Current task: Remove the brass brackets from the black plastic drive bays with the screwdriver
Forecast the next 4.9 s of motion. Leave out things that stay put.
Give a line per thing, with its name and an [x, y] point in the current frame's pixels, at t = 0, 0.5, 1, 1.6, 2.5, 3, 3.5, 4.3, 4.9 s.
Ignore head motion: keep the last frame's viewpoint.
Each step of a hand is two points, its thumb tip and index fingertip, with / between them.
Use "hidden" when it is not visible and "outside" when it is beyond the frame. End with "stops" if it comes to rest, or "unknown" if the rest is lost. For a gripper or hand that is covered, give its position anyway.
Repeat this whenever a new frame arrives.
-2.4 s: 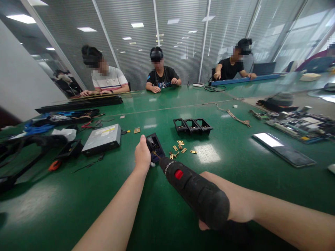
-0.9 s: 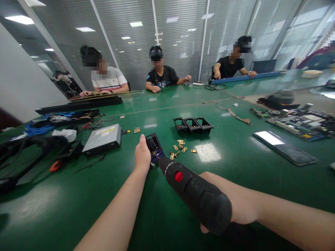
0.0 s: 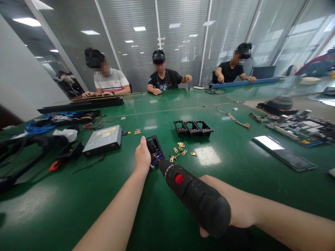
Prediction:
right hand: outside/[209, 223] outside/[203, 220] outside/[205, 220] outside/[207, 221] outside/[202, 218] outside/[204, 221] outside/[204, 219] [200, 249]/[209, 228] outside/[202, 220]

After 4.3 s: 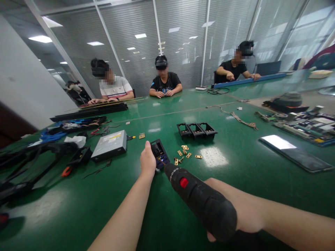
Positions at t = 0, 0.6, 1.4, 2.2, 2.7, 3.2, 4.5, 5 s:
black cordless screwdriver: [201, 201] [201, 197] stops
right hand: outside/[217, 234] outside/[209, 225] outside/[211, 224] outside/[214, 227] outside/[213, 230] outside/[211, 224] outside/[213, 226] outside/[210, 221]

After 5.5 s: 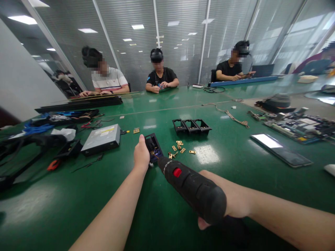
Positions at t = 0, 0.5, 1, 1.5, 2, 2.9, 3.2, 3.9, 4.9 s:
right hand: [203, 249]/[202, 214] [203, 247]/[203, 213] [203, 245]/[201, 214] [205, 246]/[200, 212] [205, 244]/[200, 212] [206, 246]/[195, 211] [203, 246]/[200, 216] [200, 246]/[203, 216] [200, 244]/[199, 214]

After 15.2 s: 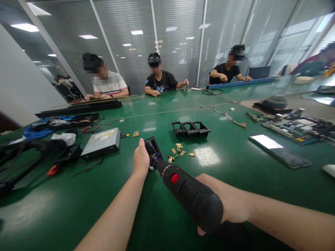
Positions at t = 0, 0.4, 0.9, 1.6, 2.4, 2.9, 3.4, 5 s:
black cordless screwdriver: [189, 195] [189, 195] [189, 196] [190, 194] [198, 178] [197, 181] hidden [196, 184]
right hand: outside/[199, 218] outside/[200, 217] outside/[196, 216] [196, 231]/[186, 200] [192, 221]/[177, 164] [195, 214]/[177, 160] unknown

